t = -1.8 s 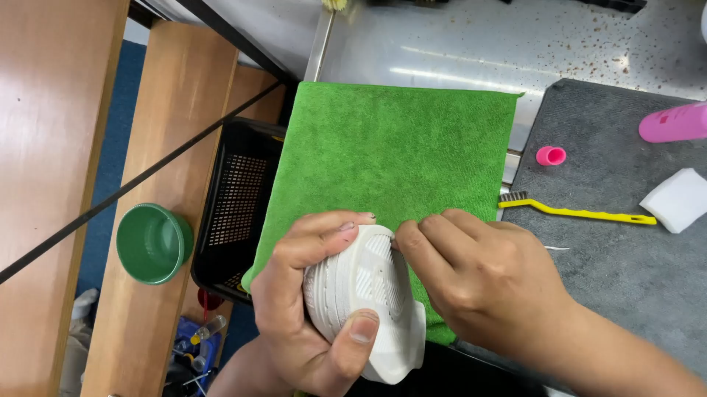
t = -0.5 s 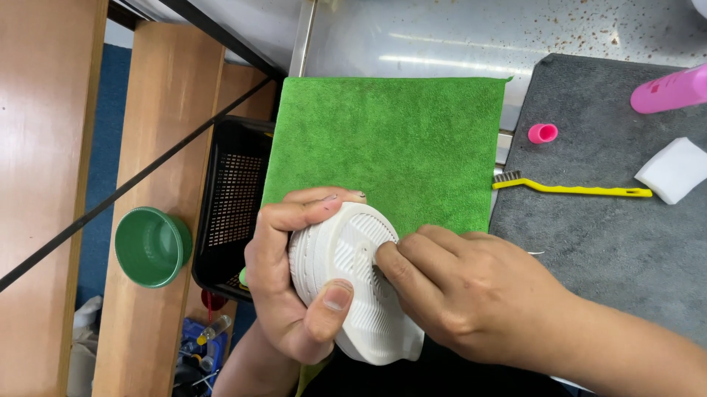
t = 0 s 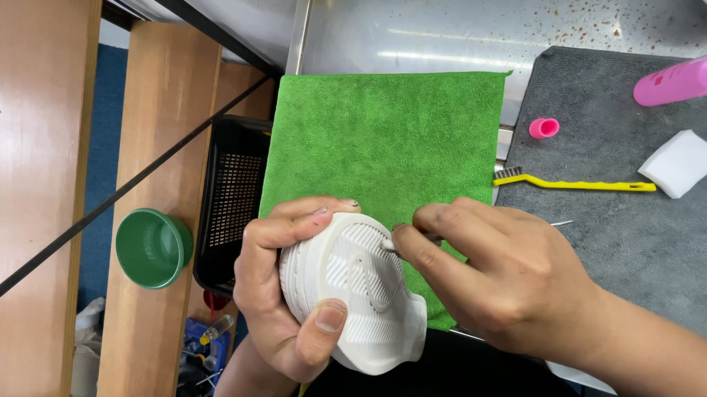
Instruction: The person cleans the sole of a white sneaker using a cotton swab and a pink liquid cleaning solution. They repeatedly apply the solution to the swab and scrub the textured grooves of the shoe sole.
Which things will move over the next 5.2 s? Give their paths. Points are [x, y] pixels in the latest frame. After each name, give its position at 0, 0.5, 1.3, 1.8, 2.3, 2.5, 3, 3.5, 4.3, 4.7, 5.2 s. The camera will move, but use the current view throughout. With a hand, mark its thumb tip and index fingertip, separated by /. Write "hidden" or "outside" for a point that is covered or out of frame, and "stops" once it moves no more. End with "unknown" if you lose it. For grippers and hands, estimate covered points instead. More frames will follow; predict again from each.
white sneaker with black stripes: [353, 289] [337, 292] [354, 281] [354, 289] [348, 291] [349, 288] [341, 278] [344, 278] [342, 275] [342, 271] [353, 227]
thin metal pick tool: [556, 224] [531, 220] [558, 222] [546, 233] [542, 258] [532, 238] hidden hidden hidden hidden hidden
small white cotton piece: [390, 245] [378, 234] [387, 229] [382, 245] [402, 236] [410, 233] [431, 223] [408, 230] [436, 238] [443, 242] [474, 230]
left hand: [338, 302]/[322, 224] [292, 308]/[287, 234] [343, 288]/[328, 216] [334, 302]/[323, 226] [332, 303]/[326, 223] [334, 300]/[330, 218] [304, 279]/[298, 213] [307, 281]/[299, 209] [310, 279]/[302, 208] [311, 269]/[301, 202] [387, 115]/[383, 108]
right hand: [421, 248]/[404, 237] [399, 234]/[394, 232] [415, 216]/[414, 229] [401, 242]/[404, 246] [392, 289]/[394, 277] [388, 281]/[399, 283] [420, 227]/[407, 205] [413, 230]/[398, 219] [423, 238]/[418, 236] [431, 242]/[415, 243] [489, 235]/[474, 212]

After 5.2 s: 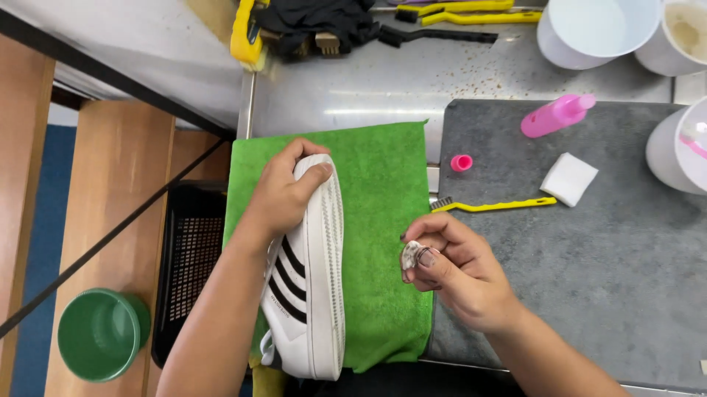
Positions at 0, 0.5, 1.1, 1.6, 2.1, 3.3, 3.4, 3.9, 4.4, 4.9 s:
white sneaker with black stripes: [309, 270] [341, 259] stops
thin metal pick tool: hidden hidden hidden hidden [577, 262] [575, 260] [591, 269] [576, 269] [598, 324] [602, 262]
small white cotton piece: [411, 255] [443, 237] [557, 305] [569, 285] [563, 273] [559, 252] [561, 240] [574, 257] [577, 256] [536, 252]
left hand: [326, 166]/[324, 160] [419, 237]/[420, 207] [544, 310]/[534, 302] [564, 291]/[557, 285] [558, 264]/[561, 264] [555, 250]/[562, 246] [551, 241]/[556, 237] [561, 259]/[576, 253] [550, 243]/[545, 235] [554, 270]/[551, 215]
right hand: [423, 257]/[409, 239] [456, 245]/[442, 234] [567, 309]/[572, 285] [605, 301]/[595, 285] [590, 269]/[578, 258] [592, 271]/[569, 249] [604, 280]/[590, 251] [581, 274]/[572, 248] [609, 282]/[582, 246] [570, 266]/[549, 266]

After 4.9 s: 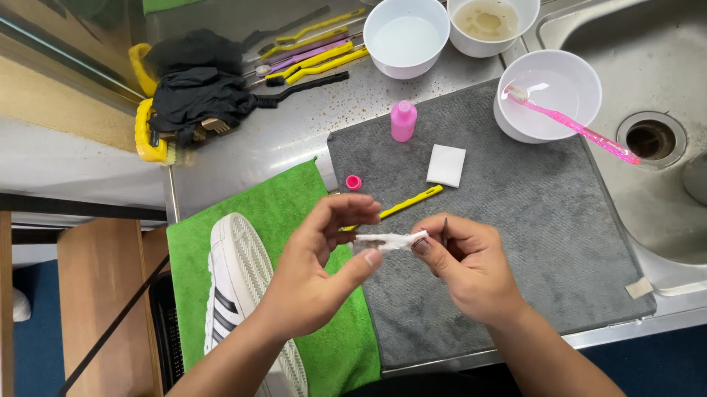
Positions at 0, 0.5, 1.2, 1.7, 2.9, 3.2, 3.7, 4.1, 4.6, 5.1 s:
thin metal pick tool: [445, 229] [439, 235] [399, 240] [374, 246] [407, 220] hidden hidden hidden hidden hidden
small white cotton piece: [392, 239] [397, 245] [381, 239] [354, 235] [398, 205] [415, 175] [448, 149] [448, 145] [439, 152] [437, 157]
pink bottle: [402, 121] [402, 121] [402, 121] [402, 121] [402, 121] [402, 121] [402, 121] [408, 125] [409, 143] [409, 141]
left hand: [378, 252]/[372, 207] [406, 266]/[398, 233] [373, 226]/[373, 218] [351, 231]/[349, 220] [390, 238]/[394, 224] [410, 213]/[408, 208] [417, 140]/[389, 104] [414, 141]/[409, 115] [399, 151]/[401, 126] [385, 142]/[393, 133]
right hand: [418, 242]/[411, 247] [408, 249]/[404, 251] [406, 247]/[391, 207] [383, 250]/[370, 214] [408, 220]/[416, 231] [414, 178]/[404, 168] [451, 152]/[444, 157] [449, 146]/[439, 152] [442, 154]/[432, 160] [438, 157]/[429, 164]

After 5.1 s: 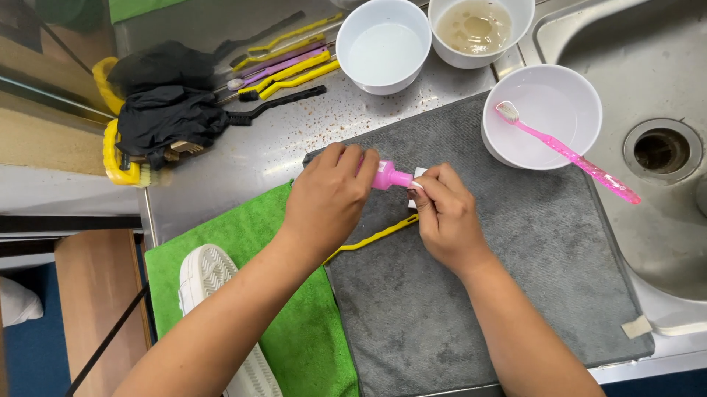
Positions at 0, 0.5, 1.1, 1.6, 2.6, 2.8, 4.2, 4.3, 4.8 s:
white sneaker with black stripes: [210, 289] [210, 289] [210, 289] [210, 289] outside outside outside outside outside
thin metal pick tool: hidden hidden hidden hidden hidden hidden [272, 318] [271, 324] [259, 336]
small white cotton piece: [416, 185] [418, 184] [441, 175] [439, 188] [281, 303] [237, 335] hidden hidden hidden
pink bottle: [381, 175] [382, 176] [378, 137] [374, 142] stops
left hand: [359, 171]/[368, 161] [360, 173]/[365, 166] [394, 152]/[387, 125] [268, 186]/[244, 140] outside/[90, 329] outside outside/[107, 375] outside/[107, 374] outside/[105, 368]
right hand: [417, 187]/[409, 192] [417, 187]/[409, 195] [438, 170]/[427, 180] [426, 187]/[433, 190] [279, 307]/[280, 304] [241, 340]/[233, 330] [204, 353]/[204, 351] [202, 354]/[205, 351] outside/[190, 381]

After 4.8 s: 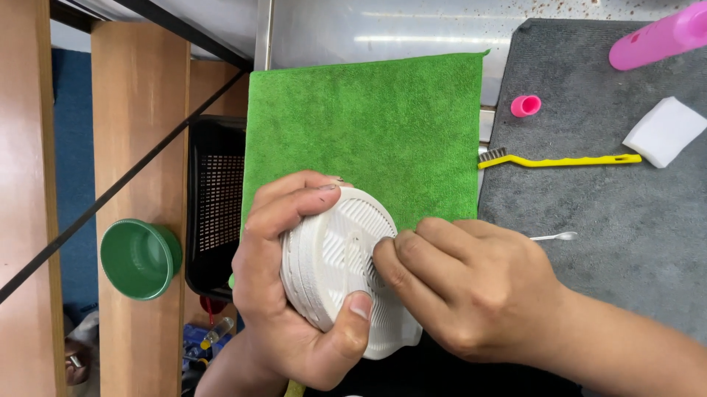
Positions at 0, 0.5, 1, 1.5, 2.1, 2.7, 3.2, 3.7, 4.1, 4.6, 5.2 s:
white sneaker with black stripes: [348, 271] [356, 265] [355, 264] [361, 264] [367, 271] [370, 279] [372, 276] [374, 278] [371, 267] [372, 268] [375, 272]
thin metal pick tool: [544, 238] [542, 241] [549, 240] [556, 245] [546, 230] [572, 224] [562, 219] [571, 219] [565, 232] [544, 236] [555, 236]
small white cotton piece: hidden hidden [386, 247] [389, 242] [393, 236] hidden hidden [400, 219] [393, 236] [385, 256] [386, 257]
left hand: [360, 295]/[326, 201] [372, 288]/[341, 192] [367, 291]/[336, 195] [380, 293]/[350, 192] [376, 298]/[346, 197] [385, 307]/[351, 207] [387, 305]/[357, 205] [390, 304]/[356, 206] [387, 293]/[356, 195] [386, 293]/[354, 196] [396, 301]/[365, 200]
right hand: [389, 276]/[384, 252] [399, 277]/[391, 265] [420, 259]/[397, 249] [410, 266]/[402, 248] [421, 244]/[401, 235] [425, 225]/[412, 212] [432, 220]/[414, 211] [428, 216]/[425, 214] [407, 253]/[413, 237] [407, 270]/[401, 257] [410, 271]/[414, 264]

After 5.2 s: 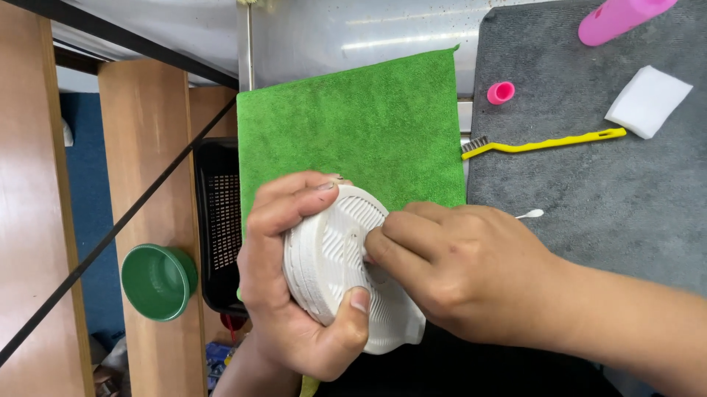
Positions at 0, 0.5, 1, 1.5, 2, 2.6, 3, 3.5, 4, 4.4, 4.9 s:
white sneaker with black stripes: [347, 267] [305, 286] [311, 281] [315, 275] [319, 268] [314, 267] [299, 267] [313, 261] [312, 265] [311, 264] [309, 260]
thin metal pick tool: [525, 216] [517, 198] [502, 211] [522, 208] [519, 203] [520, 193] [504, 200] [505, 184] [510, 195] [514, 191] [499, 213]
small white cotton piece: [366, 254] [380, 216] [347, 225] [354, 221] [361, 217] [360, 213] [364, 215] [358, 212] hidden hidden hidden
left hand: [360, 291]/[325, 198] [283, 317]/[239, 231] [304, 310]/[259, 226] [317, 300]/[277, 215] [323, 291]/[286, 205] [324, 290]/[282, 205] [290, 288]/[253, 205] [316, 282]/[272, 198] [317, 288]/[276, 204] [315, 285]/[276, 201] [307, 281]/[276, 194]
right hand: [390, 264]/[393, 257] [387, 219]/[376, 199] [378, 223]/[368, 226] [383, 221]/[380, 226] [389, 221]/[387, 226] [388, 215]/[380, 214] [377, 214]/[380, 215] [388, 203]/[381, 214] [392, 224]/[384, 230] [391, 218]/[387, 222] [366, 260]/[372, 252]

